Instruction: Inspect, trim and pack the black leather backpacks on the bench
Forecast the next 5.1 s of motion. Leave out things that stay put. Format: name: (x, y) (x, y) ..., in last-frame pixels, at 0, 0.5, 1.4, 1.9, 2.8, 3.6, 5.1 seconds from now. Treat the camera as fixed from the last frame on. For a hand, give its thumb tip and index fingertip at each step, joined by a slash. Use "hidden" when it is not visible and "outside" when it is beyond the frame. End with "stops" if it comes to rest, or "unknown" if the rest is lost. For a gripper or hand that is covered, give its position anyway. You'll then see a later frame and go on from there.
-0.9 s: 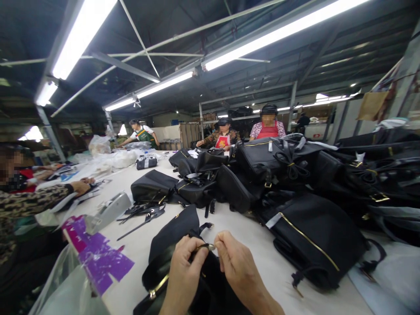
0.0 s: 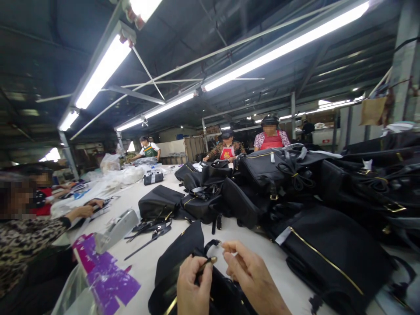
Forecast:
black leather backpack with gold zipper: (201, 282) (198, 288) (201, 297) (203, 298) (205, 306) (226, 302) (226, 301)
left hand: (209, 263)/(212, 273) (209, 264)/(211, 275) (209, 263)/(211, 278) (206, 261)/(206, 278) (164, 279)/(168, 275) (213, 300)/(208, 286) (205, 276)/(210, 286)
right hand: (225, 255)/(220, 255) (223, 259)/(220, 269) (224, 262)/(218, 273) (226, 259)/(224, 272) (213, 283)/(216, 291) (238, 253)/(241, 268) (239, 253)/(243, 270)

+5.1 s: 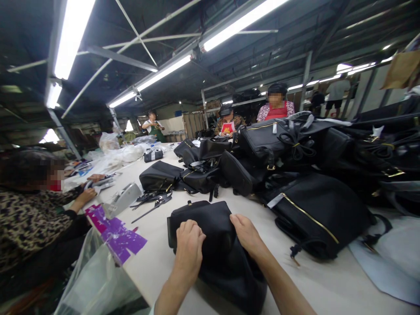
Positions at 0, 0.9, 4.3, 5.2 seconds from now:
black leather backpack with gold zipper: (218, 249) (209, 249) (201, 257) (199, 259)
left hand: (200, 232)/(204, 239) (115, 295)/(122, 278) (184, 270)/(188, 271) (153, 255)/(158, 277)
right hand: (231, 214)/(234, 227) (224, 231)/(231, 237) (191, 241)/(196, 257) (182, 244)/(177, 262)

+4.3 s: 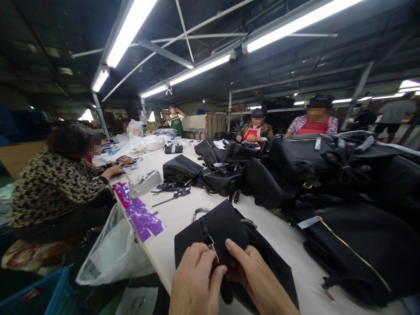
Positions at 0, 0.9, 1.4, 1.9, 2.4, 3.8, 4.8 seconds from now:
black leather backpack with gold zipper: (233, 255) (235, 257) (235, 257) (234, 257) (236, 257) (231, 255) (296, 286)
left hand: (215, 263)/(219, 265) (189, 240)/(190, 262) (206, 254)/(209, 269) (194, 245)/(191, 261) (205, 257)/(204, 271) (99, 280)/(103, 261) (252, 301)/(264, 272)
right hand: (226, 238)/(226, 254) (221, 238)/(210, 253) (219, 242)/(209, 259) (220, 238)/(208, 253) (220, 240)/(206, 256) (231, 235)/(224, 241) unknown

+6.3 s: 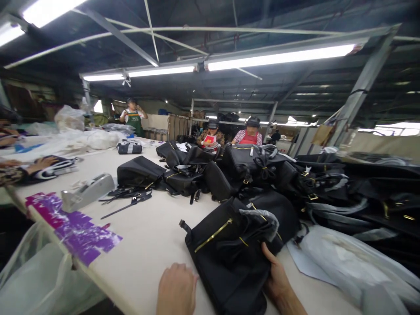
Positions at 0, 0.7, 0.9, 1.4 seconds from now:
left hand: (192, 276)/(193, 280) (190, 310)/(199, 288) (164, 249)/(165, 234) (162, 234)/(164, 230)

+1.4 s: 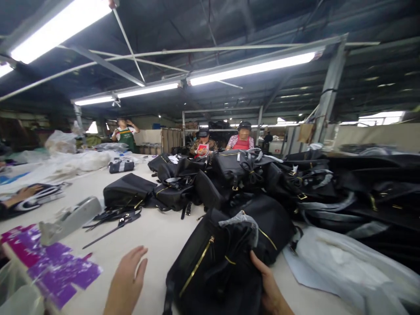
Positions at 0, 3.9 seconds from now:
right hand: (248, 250)/(237, 253) (343, 267)/(344, 261)

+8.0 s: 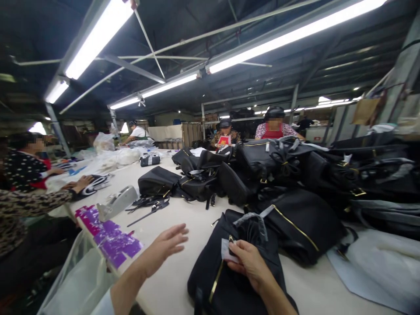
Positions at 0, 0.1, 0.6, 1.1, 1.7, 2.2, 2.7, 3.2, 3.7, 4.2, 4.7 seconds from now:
black leather backpack with gold zipper: (236, 267) (238, 265) (241, 259) (244, 257) (245, 255) (244, 255) (244, 255) (243, 255) (239, 252) stops
left hand: (183, 236)/(185, 224) (192, 227)/(201, 228) (225, 239)/(221, 247) (230, 238)/(227, 249) (233, 237)/(228, 246) (236, 239)/(230, 247) (231, 238)/(230, 245) (232, 238)/(232, 244) (228, 247)/(230, 242) (228, 247)/(225, 237) (227, 247)/(224, 235)
right hand: (225, 241)/(233, 250) (225, 241)/(233, 250) (228, 240)/(234, 248) (228, 238)/(230, 247) (228, 239)/(232, 250) (230, 240)/(233, 249) (234, 238)/(234, 244) (231, 243)/(228, 242) (233, 231)/(227, 232) (228, 228)/(226, 235) (227, 231)/(225, 237)

